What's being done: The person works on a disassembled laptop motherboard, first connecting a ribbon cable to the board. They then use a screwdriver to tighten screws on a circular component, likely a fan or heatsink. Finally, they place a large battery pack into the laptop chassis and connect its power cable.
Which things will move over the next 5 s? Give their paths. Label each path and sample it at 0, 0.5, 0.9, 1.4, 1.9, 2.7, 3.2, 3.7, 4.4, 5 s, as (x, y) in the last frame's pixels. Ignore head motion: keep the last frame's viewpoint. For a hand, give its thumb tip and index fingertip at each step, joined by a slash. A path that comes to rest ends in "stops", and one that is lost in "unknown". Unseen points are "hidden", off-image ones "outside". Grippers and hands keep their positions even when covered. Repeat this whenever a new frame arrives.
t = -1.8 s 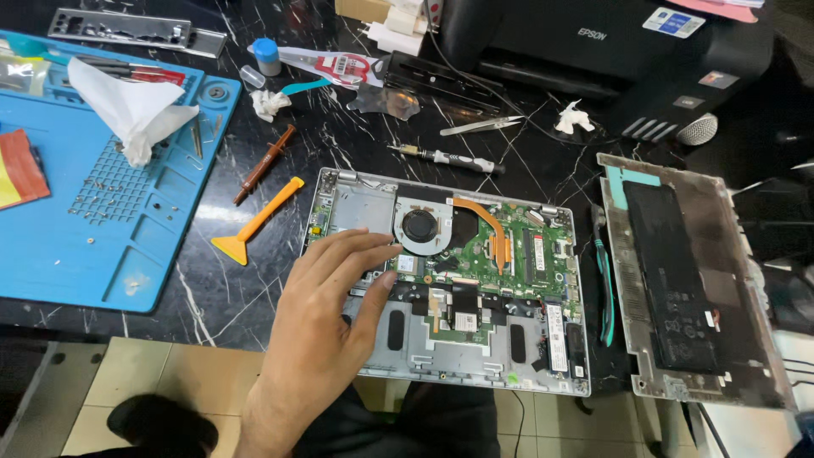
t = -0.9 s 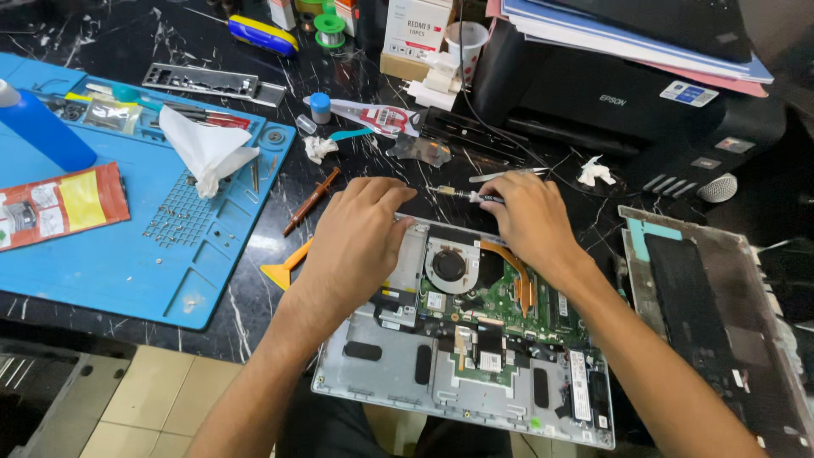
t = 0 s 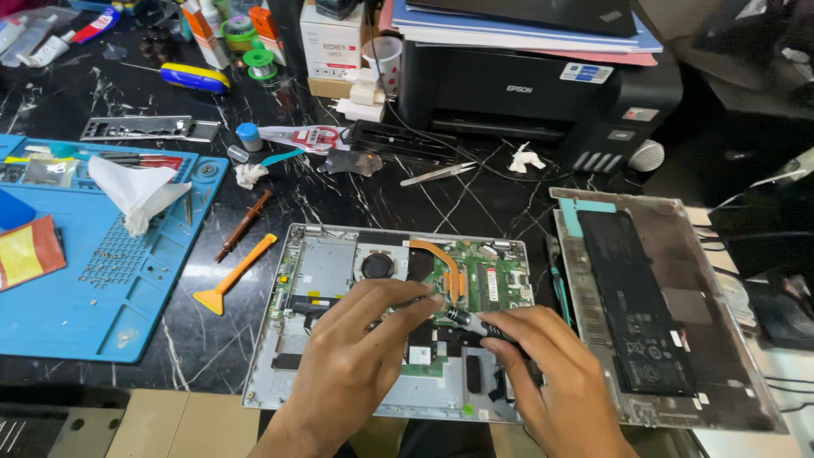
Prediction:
black and silver precision screwdriver: (478, 324) (597, 357) (589, 272) (461, 203) (450, 209) stops
flat black laptop battery: (632, 302) (632, 302) (632, 302) (632, 302) (632, 302) (632, 302) (630, 291) (628, 292) (645, 277) (520, 254)
left hand: (402, 312)/(436, 302) (542, 329)/(548, 327) (530, 260)/(544, 261) (424, 205)/(430, 198) (418, 207)/(423, 200) (550, 259)/(570, 227) (582, 273)/(592, 240) (586, 272)/(589, 238) (551, 241)/(537, 146) (434, 198)/(436, 167)
right hand: (490, 344)/(479, 312) (597, 372)/(589, 346) (598, 290)/(591, 266) (477, 204)/(470, 200) (464, 216)/(460, 207) (616, 265)/(609, 236) (610, 302)/(650, 274) (599, 299)/(655, 277) (696, 278)/(595, 274) (573, 226)/(478, 251)

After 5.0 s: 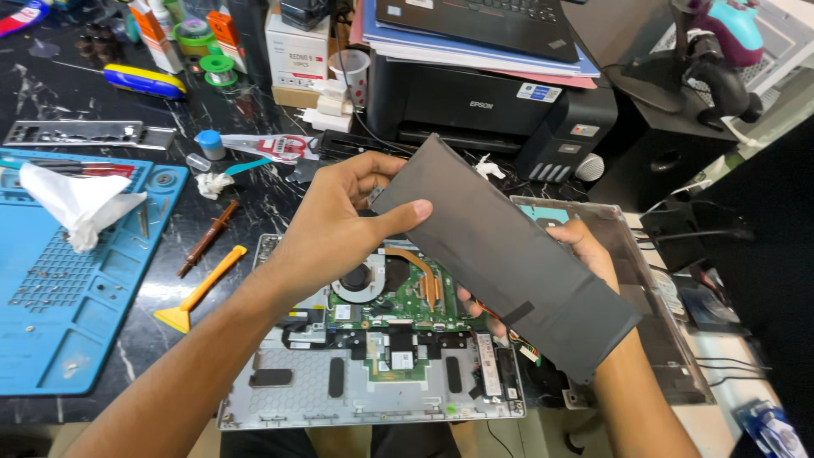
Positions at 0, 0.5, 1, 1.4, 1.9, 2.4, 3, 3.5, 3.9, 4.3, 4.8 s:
flat black laptop battery: (502, 257) (429, 272) (442, 315) (479, 277) (458, 283) (462, 293) (360, 376) (351, 368) (333, 365) stops
left hand: (428, 205)/(425, 177) (356, 237)/(328, 220) (301, 304)/(309, 291) (401, 383)/(397, 353) (427, 381)/(409, 346) (380, 352)/(377, 336) (337, 433)/(329, 333) (323, 424)/(301, 303) (299, 416)/(270, 292) (296, 417)/(270, 298) (296, 418)/(268, 302)
right hand: (548, 230)/(460, 257) (484, 290)/(420, 281) (476, 374)/(453, 284) (498, 334)/(494, 251) (476, 343)/(465, 265) (481, 354)/(464, 272) (394, 433)/(364, 333) (395, 432)/(378, 338) (382, 425)/(366, 332) (379, 426)/(360, 332) (378, 425)/(358, 334)

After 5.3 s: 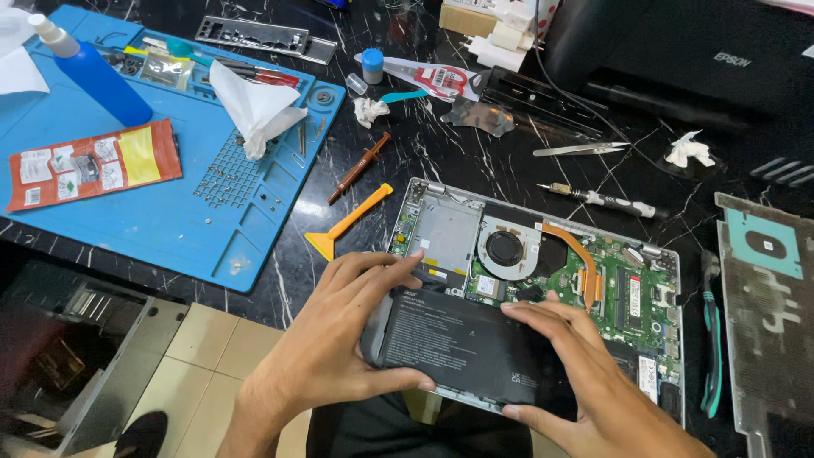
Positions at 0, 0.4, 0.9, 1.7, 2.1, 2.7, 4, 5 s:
flat black laptop battery: (490, 352) (488, 352) (486, 354) (490, 355) (506, 358) stops
left hand: (434, 389)/(421, 250) (433, 386)/(405, 269) (446, 388)/(439, 289) (466, 396)/(452, 301) (465, 395)/(446, 314) (458, 395)/(437, 342) (566, 361)/(574, 333) (533, 342)/(576, 313)
right hand: (503, 408)/(502, 309) (504, 410)/(502, 310) (503, 410)/(500, 310) (506, 424)/(502, 320) (572, 408)/(583, 337) (623, 426)/(647, 380) (639, 364)/(630, 335) (611, 342)/(610, 333)

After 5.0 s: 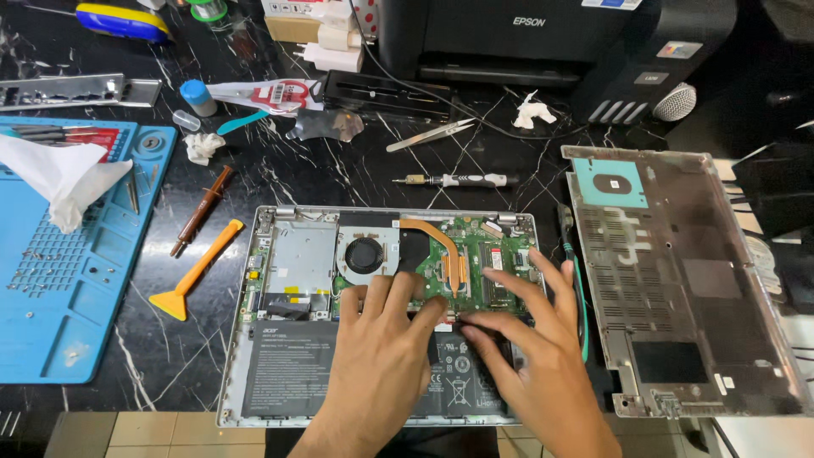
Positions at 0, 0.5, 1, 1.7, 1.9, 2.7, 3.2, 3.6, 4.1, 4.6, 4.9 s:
left hand: (411, 346)/(438, 307) (403, 342)/(431, 312) (394, 330)/(361, 347) (330, 332)/(321, 287) (438, 346)/(426, 282) (308, 347)/(225, 260) (224, 303)/(199, 258) (207, 256)/(187, 221) (314, 252)/(294, 204) outside outside
right hand: (470, 329)/(466, 321) (472, 316)/(466, 310) (457, 323)/(449, 306) (531, 304)/(531, 269) (545, 310)/(550, 270) (346, 247)/(341, 214) (312, 170)/(306, 154) (349, 142)/(349, 135) (386, 197)/(374, 173) (147, 275)/(101, 209) (48, 216)/(19, 178)

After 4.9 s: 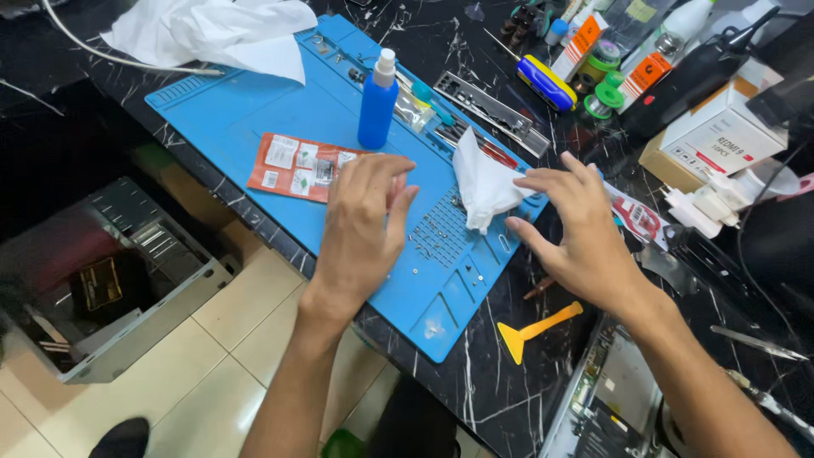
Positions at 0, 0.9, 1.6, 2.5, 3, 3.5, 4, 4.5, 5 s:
teal and gray toothbrush: outside outside outside outside (686, 418) (670, 392) (702, 394) (707, 389) (697, 372)
large white tissue: (486, 181) (441, 128) (467, 166) stops
left hand: (411, 186)/(414, 170) (398, 187)/(419, 174) (667, 450)/outside (767, 419)/(801, 394) (621, 396)/(642, 341) (613, 392)/(642, 351) (618, 396)/(648, 353) stops
right hand: (507, 226)/(511, 188) (456, 143)/(455, 131) outside/(768, 419) outside (698, 426)/(713, 438) (684, 412)/(689, 416) (713, 416)/(711, 419) (710, 395)/(699, 389) (706, 377)/(696, 367)

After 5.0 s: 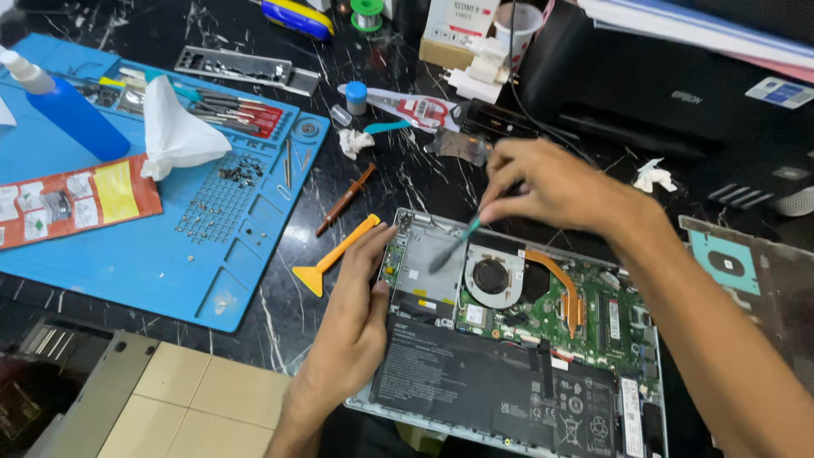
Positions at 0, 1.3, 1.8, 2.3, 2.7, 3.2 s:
teal and gray toothbrush: (474, 224) (453, 251) (478, 257) (481, 254) (491, 240) (476, 254)
right hand: (483, 225)/(481, 220) (469, 239)/(470, 231) (492, 243)/(493, 235) (493, 244)/(494, 237) (500, 235)/(501, 227) (489, 239)/(491, 233)

